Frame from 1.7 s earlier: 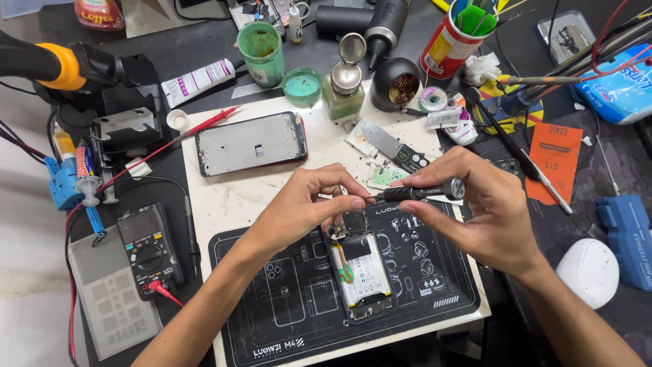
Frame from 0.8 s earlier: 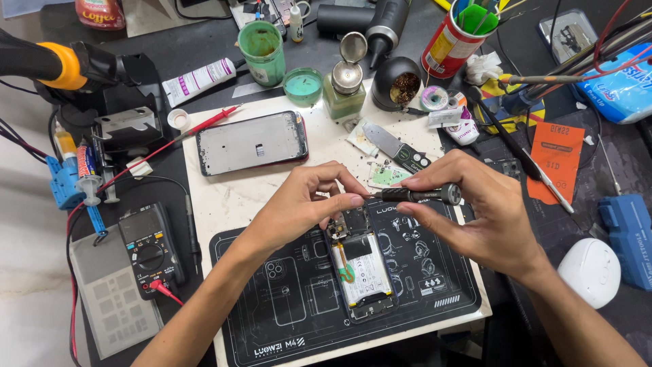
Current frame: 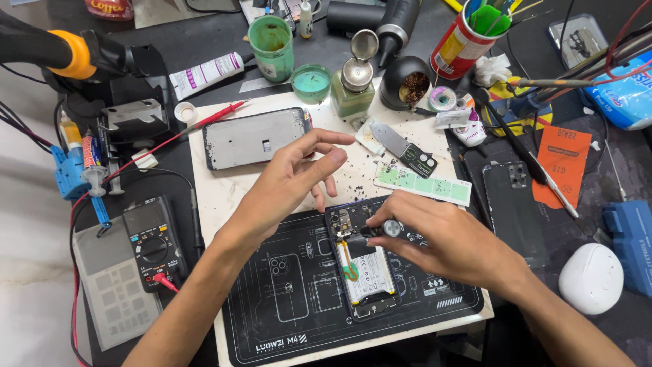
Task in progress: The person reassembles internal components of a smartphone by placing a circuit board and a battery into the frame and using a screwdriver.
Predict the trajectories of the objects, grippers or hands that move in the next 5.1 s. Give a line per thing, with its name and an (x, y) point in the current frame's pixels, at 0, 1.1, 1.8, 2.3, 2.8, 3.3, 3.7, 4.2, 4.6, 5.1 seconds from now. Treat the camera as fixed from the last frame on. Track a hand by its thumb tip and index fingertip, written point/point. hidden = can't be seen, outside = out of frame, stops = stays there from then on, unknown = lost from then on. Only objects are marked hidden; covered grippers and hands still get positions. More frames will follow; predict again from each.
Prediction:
black precision screwdriver: (377, 230) (370, 233) (388, 220) (404, 213) (440, 186) stops
left hand: (341, 157)/(354, 142) (343, 161)/(357, 154) (343, 222)/(347, 211) (363, 215)/(360, 209) (362, 181)/(367, 188) (363, 180)/(367, 188) (370, 191)/(375, 192) (365, 184)/(368, 189) stops
right hand: (377, 249)/(378, 224) (371, 250)/(369, 226) (385, 239)/(385, 214) (399, 231)/(404, 202) (435, 200)/(454, 176) (435, 200)/(454, 176) (427, 202)/(448, 179) (436, 196)/(457, 174) (432, 199)/(454, 177) (423, 191)/(448, 177)

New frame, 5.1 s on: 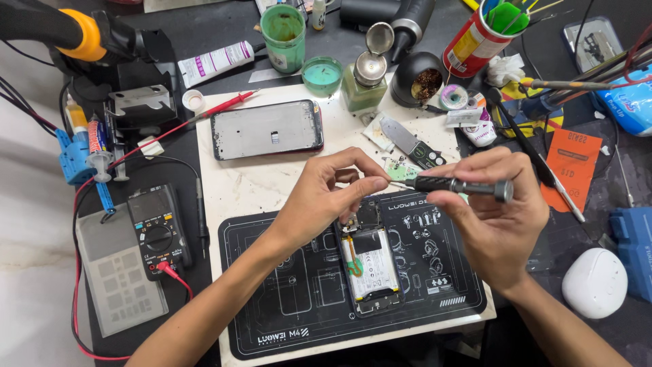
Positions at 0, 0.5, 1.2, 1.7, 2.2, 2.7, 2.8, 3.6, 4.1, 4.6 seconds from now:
black precision screwdriver: (454, 186) (378, 216) (368, 218) (369, 220) (367, 223) (371, 230) (382, 222) (461, 130) (453, 134) (452, 178)
open smartphone frame with battery: (369, 259) (369, 259) (369, 259) (369, 259) (369, 259) (369, 259) (369, 259) (363, 240) (357, 231) (362, 240)
left hand: (381, 185)/(383, 185) (316, 114)/(349, 118) (277, 96)/(319, 111) (281, 98)/(323, 116) (318, 124)/(346, 140) (364, 225)/(369, 202) (368, 243)/(366, 204) (390, 310)/(408, 262) (407, 278)/(406, 240) (402, 211)/(398, 203)
right hand: (438, 191)/(464, 178) (379, 233)/(388, 207) (368, 236)/(373, 213) (371, 239)/(379, 222) (372, 239)/(375, 227) (372, 244)/(379, 238) (386, 232)/(392, 224) (460, 137)/(471, 125) (456, 142)/(472, 131) (480, 174)/(512, 158)

